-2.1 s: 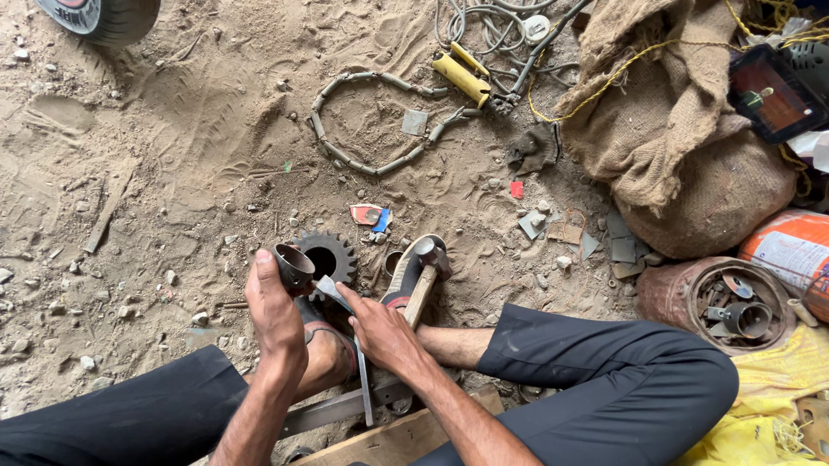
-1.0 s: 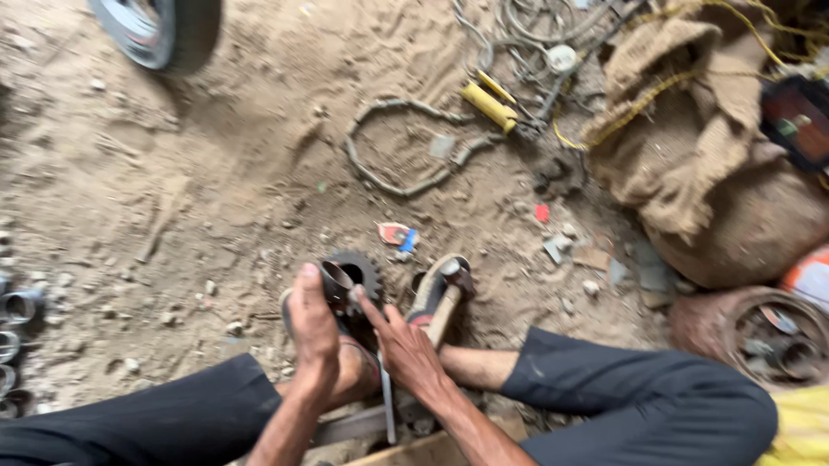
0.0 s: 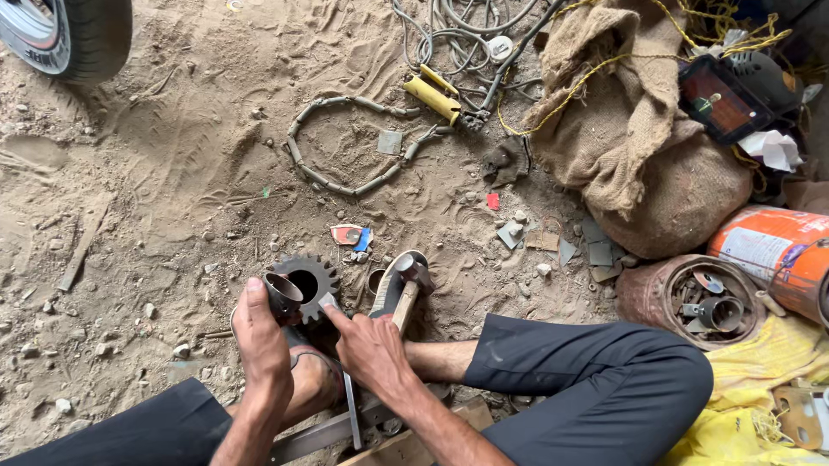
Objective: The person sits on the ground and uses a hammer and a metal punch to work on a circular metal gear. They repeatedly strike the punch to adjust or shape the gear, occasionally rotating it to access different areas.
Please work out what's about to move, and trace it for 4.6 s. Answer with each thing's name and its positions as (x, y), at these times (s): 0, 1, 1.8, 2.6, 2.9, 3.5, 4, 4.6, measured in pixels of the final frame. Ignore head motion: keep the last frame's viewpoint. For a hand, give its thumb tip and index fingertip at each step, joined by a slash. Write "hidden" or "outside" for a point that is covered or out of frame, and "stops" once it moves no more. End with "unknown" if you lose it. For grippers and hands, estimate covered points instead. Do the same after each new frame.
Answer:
short metal pipe ring: (282, 295) (301, 296) (321, 305) (325, 307) (323, 305) (320, 295) (335, 295) (324, 299)
flat metal chisel: (330, 307) (345, 302) (335, 306) (339, 309) (336, 305) (339, 298) (349, 302) (342, 305)
left hand: (249, 281)/(286, 285) (276, 291)/(298, 273) (331, 311)/(318, 288) (326, 326)/(318, 293) (325, 319)/(319, 280) (324, 314)/(318, 273) (339, 317)/(325, 269) (334, 321)/(322, 279)
right hand: (359, 334)/(333, 303) (349, 317)/(344, 283) (351, 321)/(341, 306) (356, 326)/(343, 305) (351, 319)/(338, 302) (356, 316)/(343, 297) (368, 321)/(353, 298) (359, 325)/(348, 302)

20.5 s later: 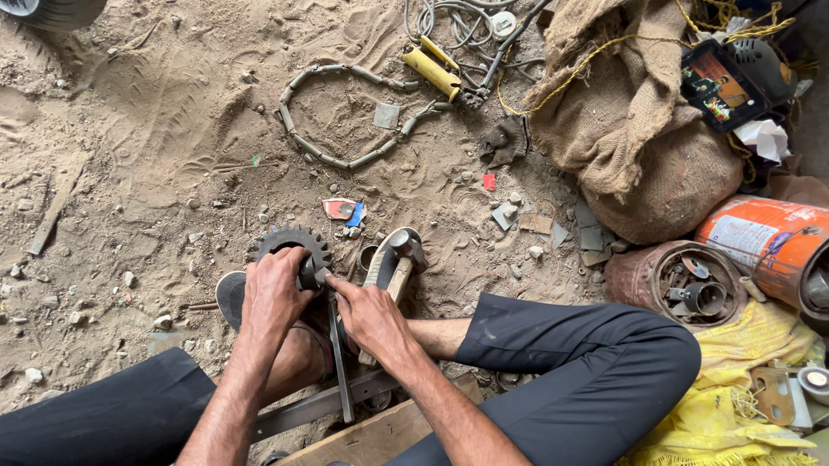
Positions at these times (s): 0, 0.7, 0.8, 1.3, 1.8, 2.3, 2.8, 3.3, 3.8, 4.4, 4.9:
flat metal chisel: (325, 277) (325, 277) (325, 277) (325, 277) (324, 278) (325, 277) (325, 277) (325, 277) (323, 277) (349, 252) (335, 275)
left hand: (314, 291)/(307, 256) (310, 293)/(306, 254) (310, 293)/(306, 254) (315, 295)/(305, 258) (316, 294)/(305, 257) (316, 292)/(305, 253) (316, 294)/(305, 255) (315, 293)/(305, 257) (311, 295)/(302, 258) (313, 267)/(296, 237) (322, 288)/(302, 249)

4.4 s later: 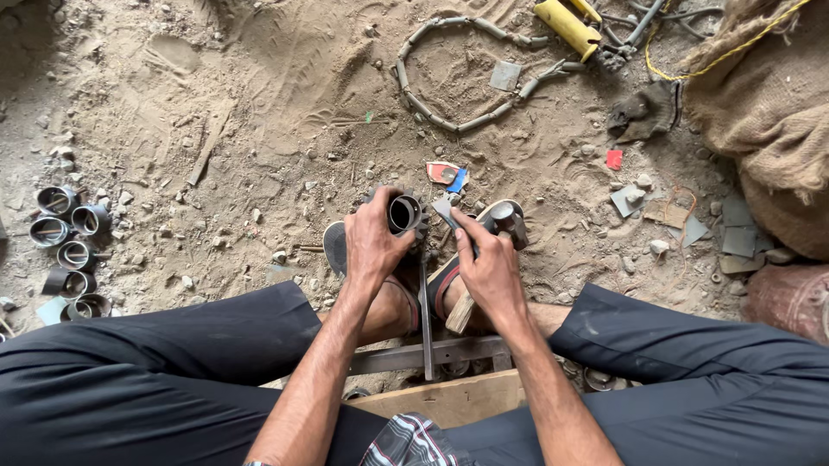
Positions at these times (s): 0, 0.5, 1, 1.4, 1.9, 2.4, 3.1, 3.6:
short metal pipe ring: (403, 214) (410, 225) (409, 226) (411, 228) (412, 229) (409, 228) stops
flat metal chisel: (449, 215) (432, 235) (425, 233) (431, 225) (432, 238) (425, 234) stops
left hand: (411, 225)/(400, 194) (417, 247)/(404, 206) (416, 247)/(404, 211) (420, 251)/(410, 214) (416, 251)/(407, 214) (419, 250)/(409, 210) (417, 251)/(394, 209) (417, 243)/(397, 215)
right hand: (459, 231)/(453, 208) (441, 245)/(436, 230) (435, 252)/(432, 230) (440, 247)/(437, 222) (438, 247)/(433, 232) (433, 251)/(431, 234) (439, 249)/(433, 234) (434, 253)/(428, 232)

